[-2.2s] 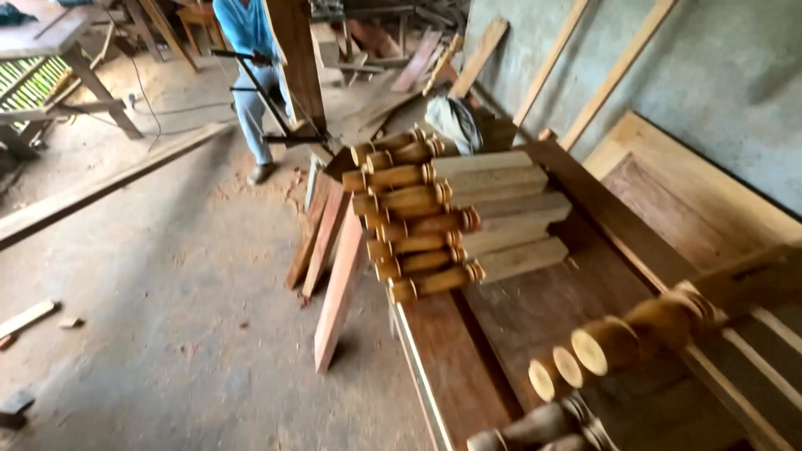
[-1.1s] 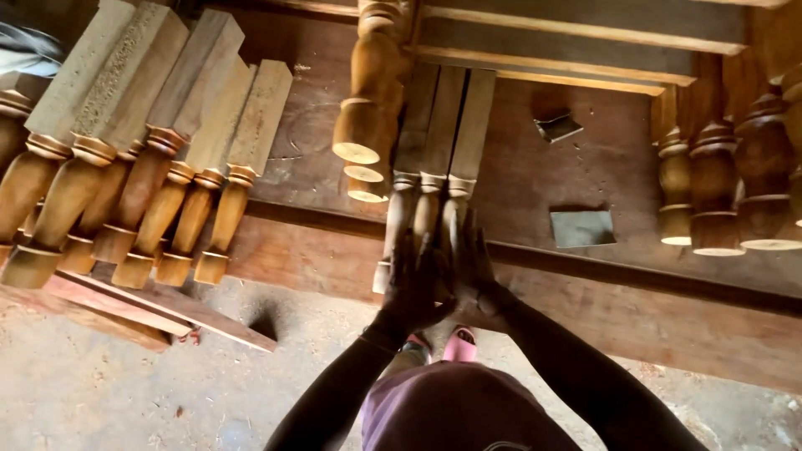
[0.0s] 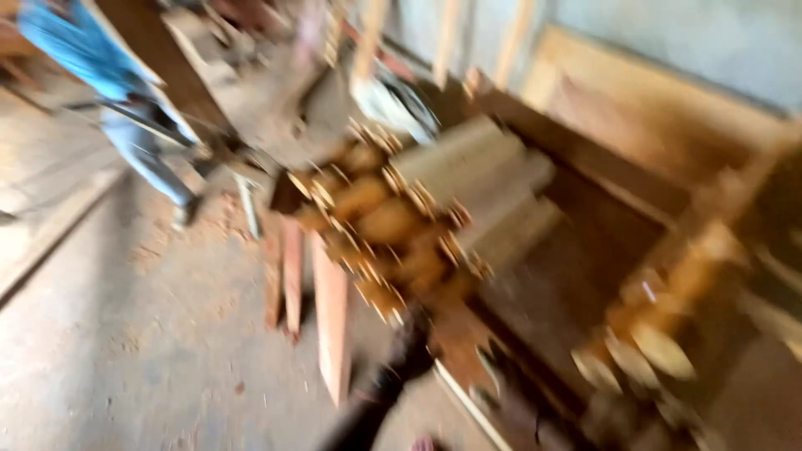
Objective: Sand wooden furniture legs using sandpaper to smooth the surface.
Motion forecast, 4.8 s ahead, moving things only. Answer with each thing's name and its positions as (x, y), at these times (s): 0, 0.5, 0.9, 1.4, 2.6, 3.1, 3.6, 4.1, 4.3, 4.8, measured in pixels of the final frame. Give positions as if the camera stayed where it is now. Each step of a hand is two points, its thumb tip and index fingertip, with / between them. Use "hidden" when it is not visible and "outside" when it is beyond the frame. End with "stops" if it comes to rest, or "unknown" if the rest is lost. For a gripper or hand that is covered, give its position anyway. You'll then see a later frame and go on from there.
turned wooden leg with varnished end: (482, 259) (488, 259) (486, 243) (494, 250) hidden outside outside outside outside outside
left hand: (440, 350)/(426, 311) (446, 311)/(441, 298) (435, 318)/(440, 301) (474, 302)/(466, 272) unknown
right hand: (460, 373)/(465, 338) (449, 314)/(447, 290) (449, 298)/(454, 254) (475, 335)/(498, 305) outside outside outside outside outside outside

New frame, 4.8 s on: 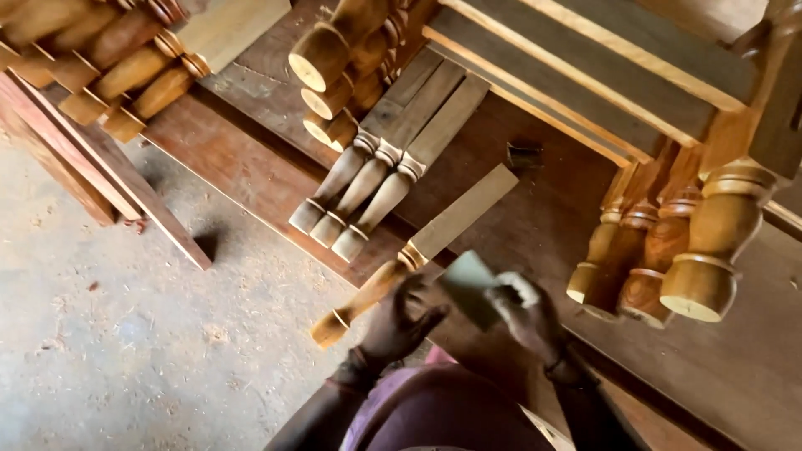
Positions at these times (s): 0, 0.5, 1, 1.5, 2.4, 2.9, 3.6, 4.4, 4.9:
gray-green sandpaper sheet: (472, 288) (600, 194) (562, 166) (601, 180) (429, 268) (658, 268) (482, 245) (432, 263) (420, 289)
left hand: (435, 303)/(425, 275) (413, 270)/(399, 243) (368, 321)/(351, 297) (370, 313)/(349, 279) (411, 273)/(418, 273) (373, 289)/(360, 260) (361, 334)/(339, 299) (364, 278)/(394, 283) (387, 297)/(384, 252)
right hand: (497, 288)/(496, 283) (524, 258)/(525, 261) (581, 194)/(574, 197) (615, 211)/(609, 234) (472, 263)/(478, 266) (556, 253)/(548, 246) (517, 250)/(518, 245) (455, 284)/(461, 284) (460, 284)/(448, 285)

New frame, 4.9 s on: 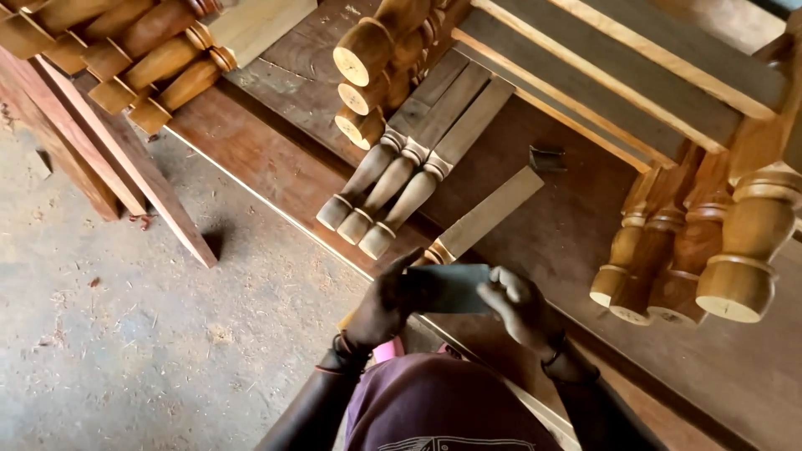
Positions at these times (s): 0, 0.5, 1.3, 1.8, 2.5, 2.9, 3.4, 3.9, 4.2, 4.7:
gray-green sandpaper sheet: (449, 288) (503, 243) (583, 212) (573, 238) (447, 290) (465, 325) (522, 325) (575, 342) (594, 355) (589, 349)
left hand: (422, 294)/(418, 249) (370, 307)/(349, 276) (376, 328)/(358, 302) (380, 331)/(366, 313) (435, 304)/(405, 260) (453, 332)/(454, 326) (398, 331)/(405, 322) (334, 344)/(349, 318) (351, 349)/(359, 326) (331, 309)/(336, 299)
right hand: (493, 283)/(478, 285) (531, 268)/(529, 268) (635, 227)/(622, 225) (600, 239)/(595, 243) (478, 286)/(490, 294) (480, 333)/(480, 325) (545, 335)/(530, 318) (594, 362)/(581, 345) (608, 366)/(590, 356) (607, 363)/(590, 348)

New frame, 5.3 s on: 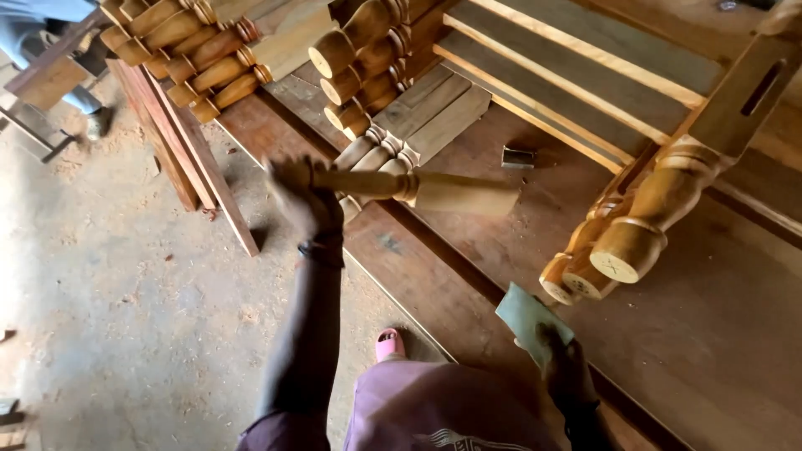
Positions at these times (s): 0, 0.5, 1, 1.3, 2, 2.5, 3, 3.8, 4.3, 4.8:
turned wooden leg with varnished end: (414, 189) (380, 239) (414, 298) (468, 326) (479, 332) (476, 333) (476, 327) (474, 330) stops
gray-green sandpaper sheet: (533, 322) (532, 328) (590, 367) (666, 431) outside (578, 442) (591, 415) (593, 410) (585, 424) (587, 448)
left hand: (263, 169)/(283, 159) (482, 176)/(476, 134) (566, 377)/(557, 363) (605, 439)/(578, 415) (541, 426)/(551, 378) (545, 426)/(546, 382) (542, 407)/(546, 376) (545, 414)/(551, 375) (546, 410)/(548, 375) (547, 422)/(548, 380)
right hand: (547, 352)/(542, 329) (548, 347)/(539, 338) (599, 408)/(605, 383) outside/(684, 443) outside/(611, 448) (542, 439)/(600, 422) (541, 412)/(601, 401) (538, 405)/(606, 395) (529, 417)/(600, 408) (511, 442)/(586, 426)

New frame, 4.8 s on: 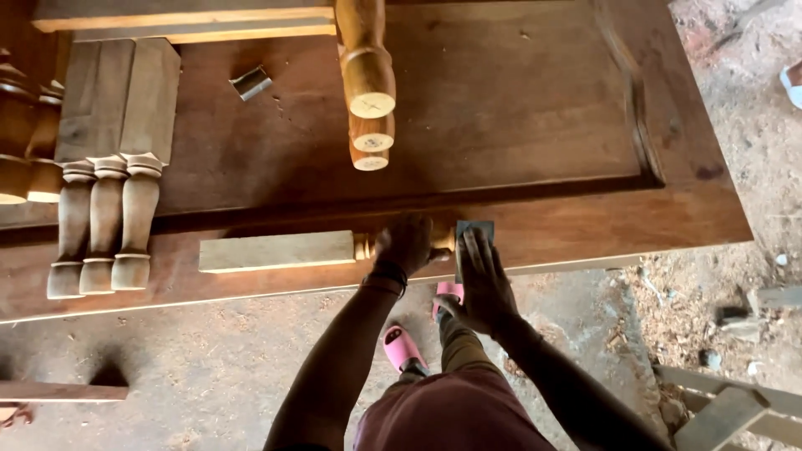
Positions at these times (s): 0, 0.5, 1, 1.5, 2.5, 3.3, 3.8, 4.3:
gray-green sandpaper sheet: (474, 241) (472, 221) (463, 209) (469, 220) (466, 203) (465, 204) (464, 213) (463, 212)
left hand: (448, 251)/(426, 225) (450, 252)/(424, 223) (444, 244)/(423, 219) (439, 238)/(422, 219) (443, 242)/(422, 218) (440, 243)/(422, 217) (434, 230)/(420, 210) (440, 246)/(419, 210)
right hand: (434, 289)/(462, 228) (434, 275)/(460, 218) (433, 248)/(459, 196) (435, 265)/(459, 208) (433, 253)/(456, 199) (435, 254)/(456, 200) (432, 271)/(454, 213) (445, 260)/(455, 206)

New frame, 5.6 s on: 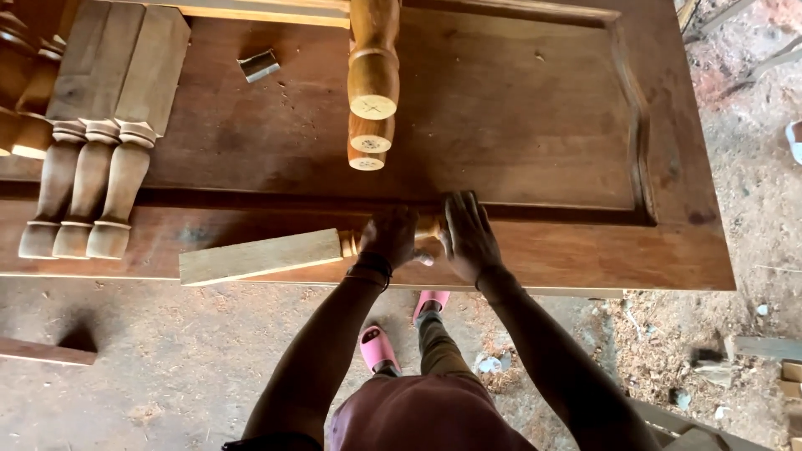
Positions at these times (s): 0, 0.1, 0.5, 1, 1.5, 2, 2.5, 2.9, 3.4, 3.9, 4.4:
gray-green sandpaper sheet: (452, 220) (453, 224) (450, 229) (453, 234) (449, 216) (448, 224) (452, 237) (455, 236) (474, 266) (456, 232) (454, 234)
left hand: (430, 258)/(410, 219) (430, 259)/(411, 216) (429, 253)/(411, 217) (429, 251)/(412, 213) (429, 248)/(412, 219) (429, 249)/(412, 213) (427, 256)/(411, 222) (430, 257)/(413, 215) (427, 258)/(410, 219) (423, 258)/(417, 230) (419, 242)/(415, 216)
right hand: (440, 233)/(452, 198) (441, 236)/(452, 200) (438, 239)/(446, 204) (440, 252)/(448, 213) (437, 231)/(444, 195) (438, 235)/(445, 200) (439, 255)/(448, 217) (442, 254)/(450, 219) (475, 281)/(476, 247) (442, 251)/(452, 214) (448, 249)/(452, 213)

